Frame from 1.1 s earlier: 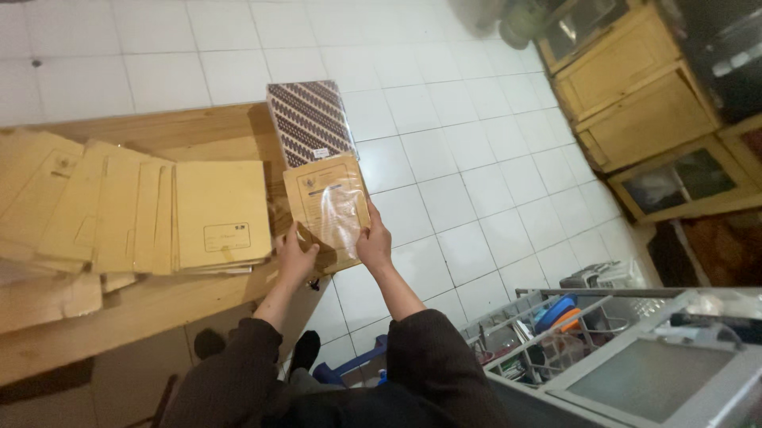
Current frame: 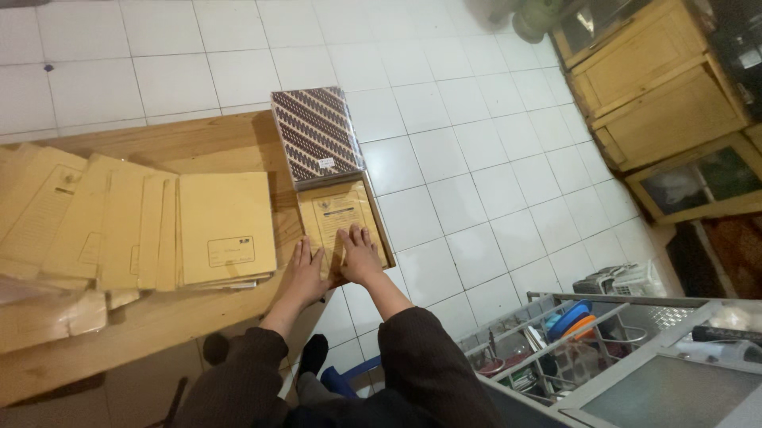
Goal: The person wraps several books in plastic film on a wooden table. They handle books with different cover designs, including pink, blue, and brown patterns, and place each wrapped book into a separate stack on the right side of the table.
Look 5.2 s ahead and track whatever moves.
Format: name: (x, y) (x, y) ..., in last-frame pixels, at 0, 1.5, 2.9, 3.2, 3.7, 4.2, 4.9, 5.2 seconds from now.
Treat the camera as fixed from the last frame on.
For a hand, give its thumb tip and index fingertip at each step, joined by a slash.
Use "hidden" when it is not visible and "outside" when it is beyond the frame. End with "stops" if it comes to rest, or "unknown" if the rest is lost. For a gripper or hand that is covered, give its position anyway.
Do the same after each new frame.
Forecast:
plastic-wrapped tan notebook: (226, 227) (226, 227) (211, 235) (191, 226) (198, 163) (293, 124) (316, 141) (316, 144)
left hand: (329, 281)/(321, 248) (235, 260)/(230, 225) (128, 277)/(116, 238) (130, 270)/(123, 235) (174, 214)/(172, 188) (263, 164)/(252, 138) (307, 169)/(289, 138) (305, 171)/(291, 139)
right hand: (344, 267)/(342, 228) (295, 247)/(307, 211) (190, 266)/(198, 221) (178, 241)/(178, 191) (235, 186)/(232, 139) (329, 148)/(340, 108) (332, 172)/(341, 134) (332, 169)/(342, 135)

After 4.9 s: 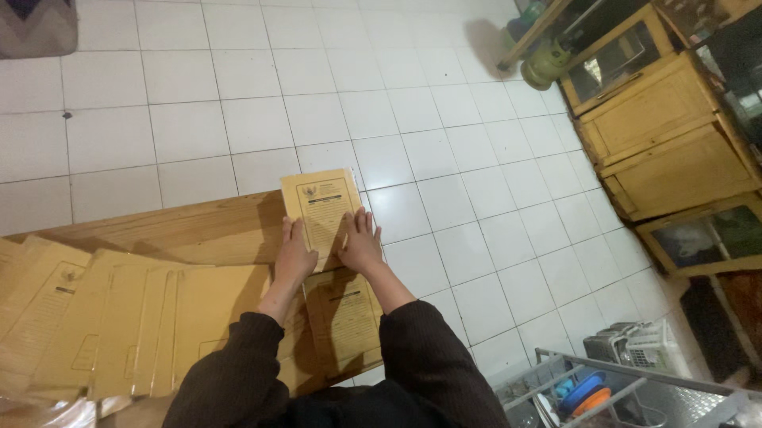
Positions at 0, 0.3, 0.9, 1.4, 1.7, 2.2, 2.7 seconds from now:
plastic-wrapped tan notebook: (325, 218) (325, 219) (327, 220) (333, 218) (339, 217) (353, 212) (353, 212)
left hand: (314, 251)/(297, 218) (313, 253)/(298, 219) (318, 258)/(301, 225) (324, 255)/(308, 223) (315, 251)/(297, 219) (235, 261)/(208, 227) (96, 299)/(69, 275)
right hand: (341, 253)/(351, 212) (341, 249)/(352, 212) (343, 250)/(353, 214) (345, 249)/(357, 212) (349, 240)/(353, 208) (262, 253)/(272, 211) (150, 289)/(156, 242)

